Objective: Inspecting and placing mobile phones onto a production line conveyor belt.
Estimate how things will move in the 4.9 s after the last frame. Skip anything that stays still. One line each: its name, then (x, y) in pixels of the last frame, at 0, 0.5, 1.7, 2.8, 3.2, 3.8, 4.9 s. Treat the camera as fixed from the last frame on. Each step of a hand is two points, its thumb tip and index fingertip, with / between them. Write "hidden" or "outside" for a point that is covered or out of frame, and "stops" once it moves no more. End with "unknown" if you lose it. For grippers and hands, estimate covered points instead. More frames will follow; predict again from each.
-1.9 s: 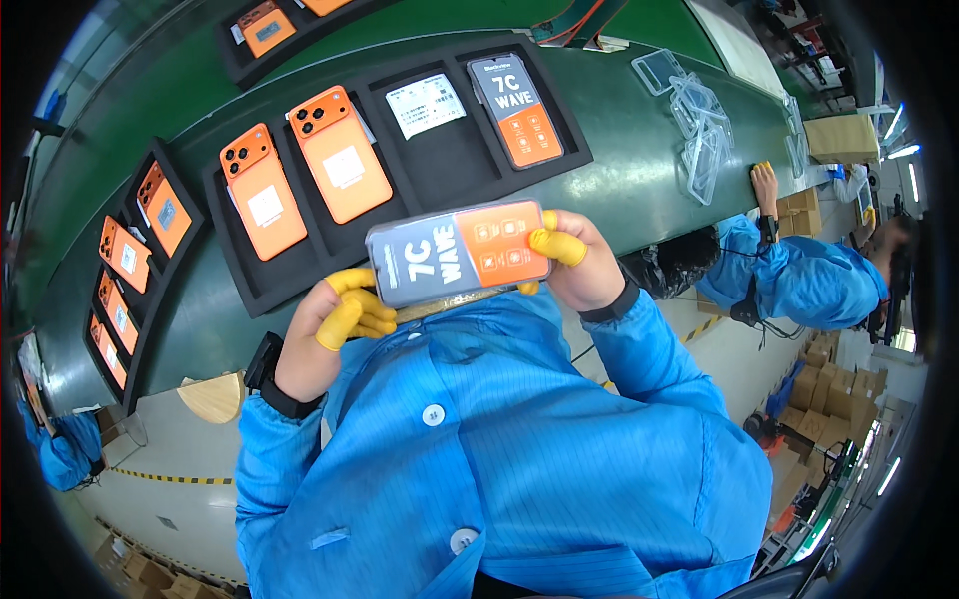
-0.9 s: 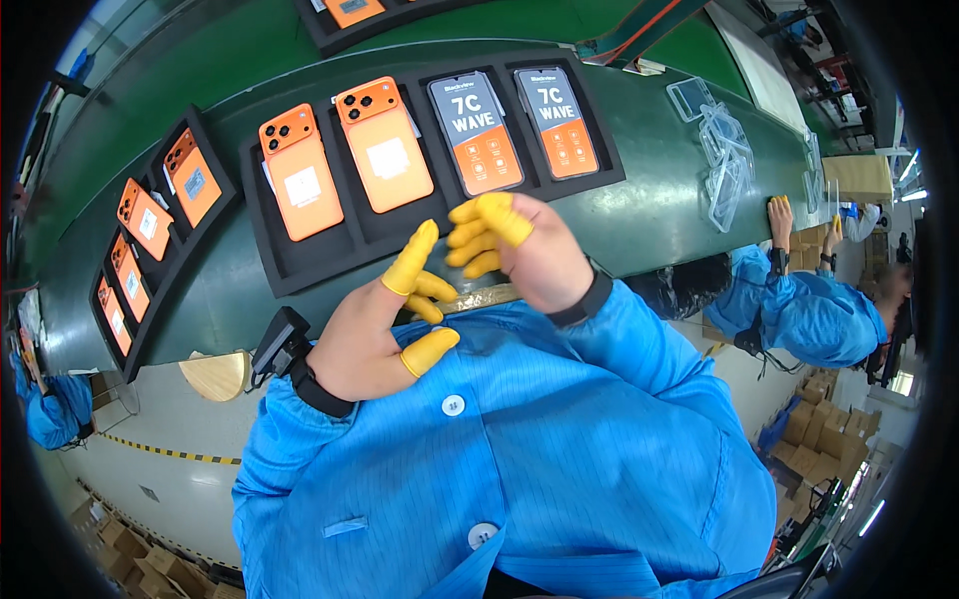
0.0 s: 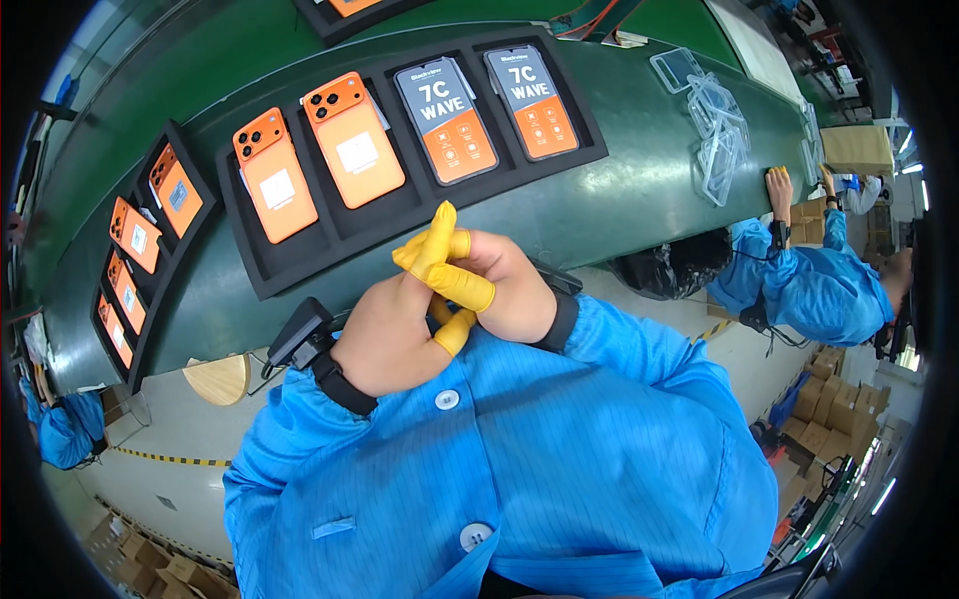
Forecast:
orange 7C Wave smartphone: (354, 139) (354, 139) (354, 139) (348, 134) (347, 134) (366, 166) (376, 274)
clear phone case: (716, 169) (716, 169) (715, 172) (280, 268) (263, 283) (285, 261) (348, 280)
left hand: (461, 326)/(462, 255) (481, 320)/(475, 235) (385, 276)/(364, 214) (265, 278)/(293, 254) (254, 293)/(279, 267) (286, 270)/(302, 241) (353, 308)/(353, 266)
right hand: (425, 289)/(403, 268) (443, 286)/(416, 268) (702, 187)/(727, 186) (351, 186)/(358, 138) (352, 177)/(361, 134) (416, 171)/(387, 137) (436, 265)/(394, 240)

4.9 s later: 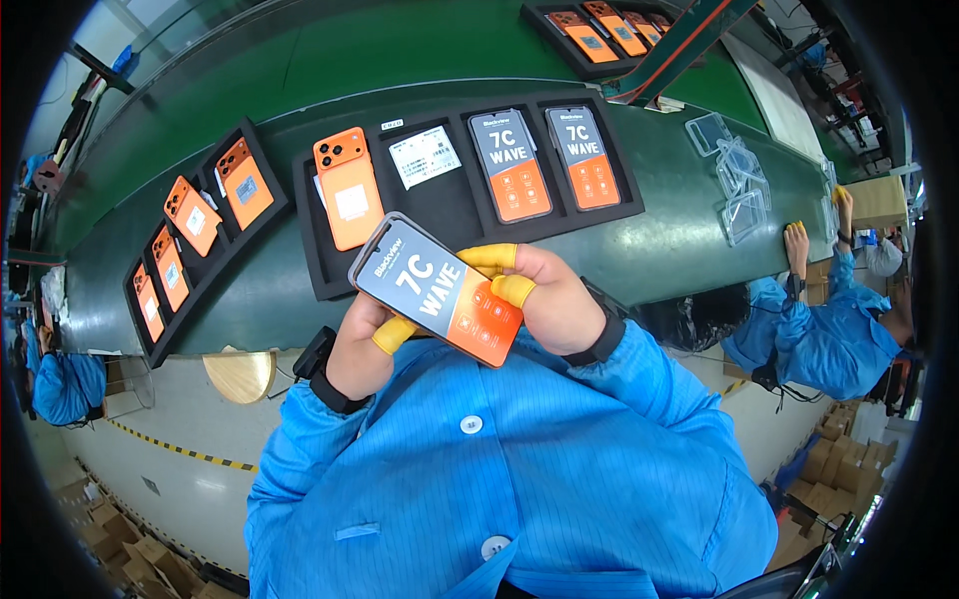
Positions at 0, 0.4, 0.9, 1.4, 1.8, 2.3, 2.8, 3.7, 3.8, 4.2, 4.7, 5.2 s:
orange 7C Wave smartphone: (439, 291) (441, 300) (445, 305) (441, 303) (446, 294) (481, 307) (478, 304) (479, 282) (468, 275) (452, 271) (438, 272) (430, 259)
clear phone case: (430, 285) (434, 294) (436, 297) (438, 298) (443, 290) (476, 302) (476, 302) (475, 281) (467, 277) (449, 272) (436, 274) (428, 260)
left hand: (414, 317)/(419, 280) (419, 329)/(430, 299) (421, 329)/(432, 302) (421, 337)/(430, 299) (424, 328)/(441, 297) (442, 314)/(459, 285) (420, 272)/(430, 252) (456, 305)/(468, 293) (447, 297)/(458, 289) (436, 294)/(456, 284) (434, 304)/(452, 293) (425, 289)/(442, 274)
right hand: (496, 288)/(461, 262) (497, 296)/(470, 271) (500, 298)/(473, 275) (498, 302)/(475, 279) (483, 288)/(484, 254) (480, 235)/(464, 235) (496, 262)/(475, 258) (505, 259)/(483, 270) (509, 272)/(489, 286) (509, 285)/(498, 311) (513, 296)/(508, 322) (480, 326)/(473, 327)

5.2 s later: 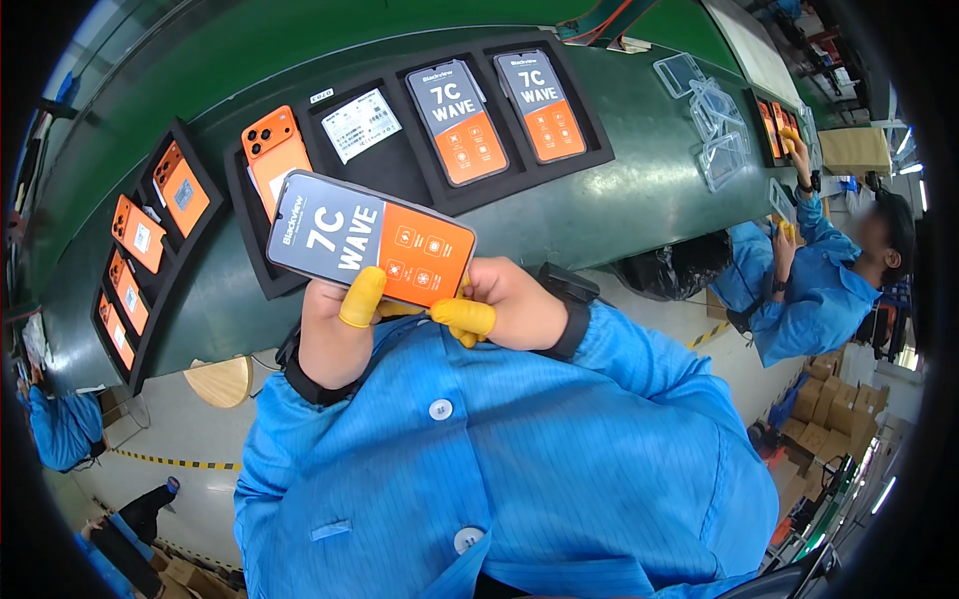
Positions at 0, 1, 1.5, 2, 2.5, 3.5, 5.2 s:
orange 7C Wave smartphone: (372, 241) (405, 238) (419, 241) (425, 261) (431, 272) (429, 274) (371, 141)
clear phone case: (372, 241) (405, 238) (419, 241) (425, 261) (431, 272) (429, 274) (371, 141)
left hand: (371, 275)/(390, 254) (301, 257)/(328, 235) (334, 259)/(353, 245) (349, 282)/(370, 271) (363, 292)/(379, 291) (362, 295)/(377, 290) (326, 274)/(339, 257)
right hand: (438, 308)/(431, 308) (481, 288)/(469, 297) (485, 283)/(478, 296) (492, 295)/(478, 296) (492, 304)/(477, 299) (488, 304)/(475, 303) (419, 202)/(411, 221)

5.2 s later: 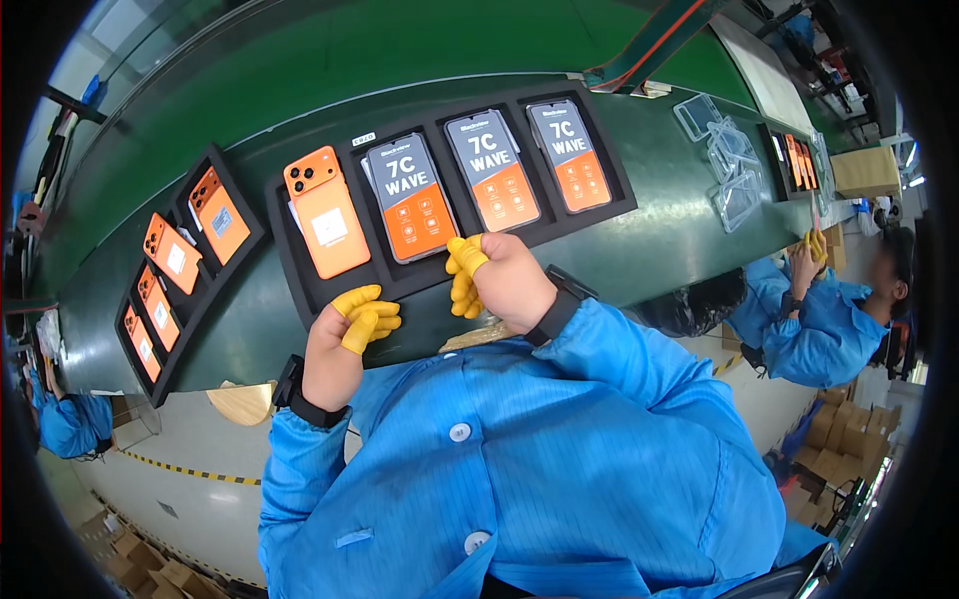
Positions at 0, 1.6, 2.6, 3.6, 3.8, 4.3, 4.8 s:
orange 7C Wave smartphone: (327, 213) (327, 213) (327, 213) (344, 175) (369, 192) (367, 320) (386, 331)
clear phone case: (737, 202) (734, 197) (327, 340) (283, 351) (290, 337) (349, 323) (373, 330)
left hand: (366, 310)/(378, 293) (368, 312)/(378, 301) (290, 351)/(306, 328) (262, 360)/(273, 337) (275, 346)/(284, 323) (327, 328)/(336, 304) (346, 344)/(354, 322)
right hand: (457, 246)/(448, 263) (728, 203)/(735, 218) (408, 322)/(405, 303) (346, 203)/(361, 179) (388, 193)/(378, 169) (406, 315)/(369, 279) (429, 325)/(397, 295)

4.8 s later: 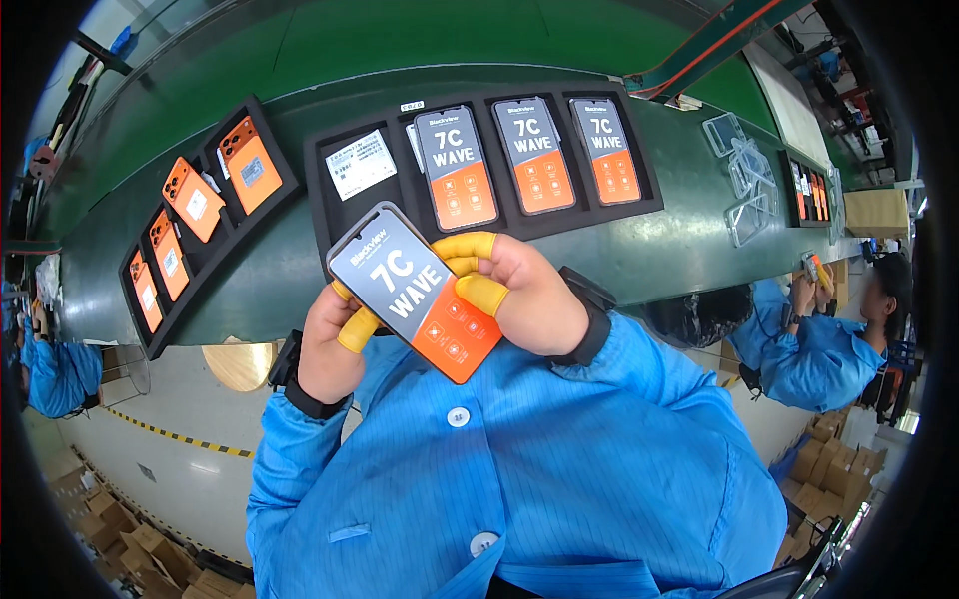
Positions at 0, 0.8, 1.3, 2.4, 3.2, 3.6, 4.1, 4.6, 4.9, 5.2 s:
orange 7C Wave smartphone: (417, 294) (435, 315) (441, 315) (440, 304) (446, 296) (441, 275) (408, 255) (387, 254) stops
clear phone case: (411, 286) (423, 301) (432, 301) (431, 295) (445, 292) (440, 275) (408, 255) (387, 254) stops
left hand: (373, 304)/(383, 283) (397, 323)/(401, 290) (401, 318)/(408, 292) (407, 328)/(420, 301) (377, 234)/(399, 235) (399, 251)/(413, 235) (367, 250)/(383, 236) (392, 282)/(411, 270) (404, 298)/(415, 288) (399, 292)/(416, 284)
right hand: (463, 291)/(433, 258) (490, 321)/(473, 287) (499, 324)/(485, 292) (496, 319)/(488, 285) (449, 235)/(427, 240) (447, 218)/(429, 221) (466, 266)/(453, 274) (465, 271)/(455, 294) (461, 281)/(459, 306) (465, 281)/(458, 300)

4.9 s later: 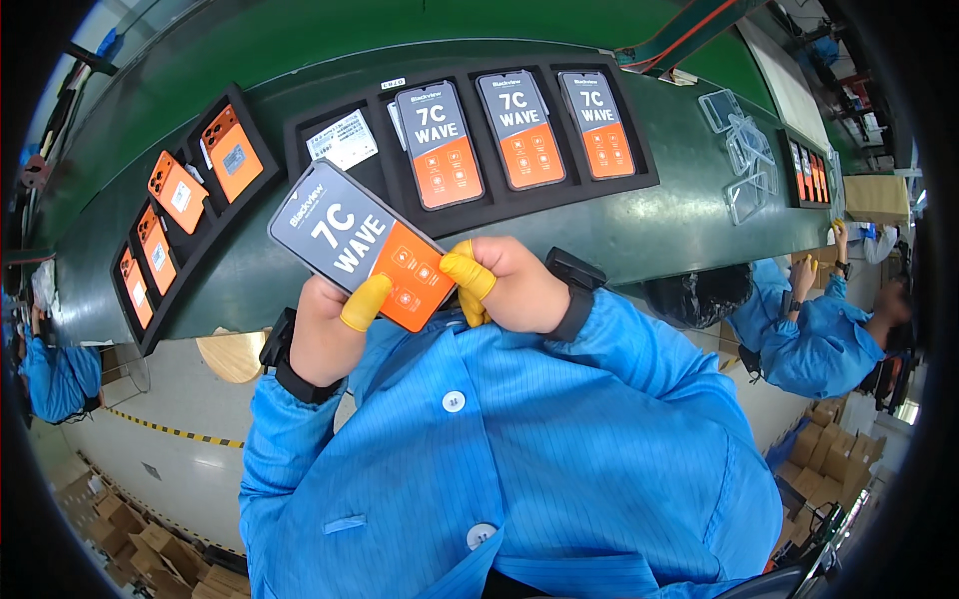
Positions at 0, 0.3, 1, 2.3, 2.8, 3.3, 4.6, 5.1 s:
orange 7C Wave smartphone: (364, 244) (365, 241) (378, 223) (359, 215) (313, 173) (290, 192) stops
clear phone case: (364, 244) (365, 241) (378, 223) (359, 215) (313, 173) (290, 192) stops
left hand: (385, 282)/(396, 270) (379, 275)/(397, 266) (406, 269)/(420, 259) (336, 240)/(356, 234) (230, 283)/(243, 269) (228, 285)/(224, 267) (149, 343)/(144, 335) (129, 360)/(122, 347)
right hand: (444, 262)/(444, 288) (448, 261)/(442, 282) (436, 282)/(426, 293) (428, 257)/(415, 274) (378, 227)/(370, 229) (402, 261)/(399, 226) (268, 153)/(284, 134) (284, 102)/(304, 91)

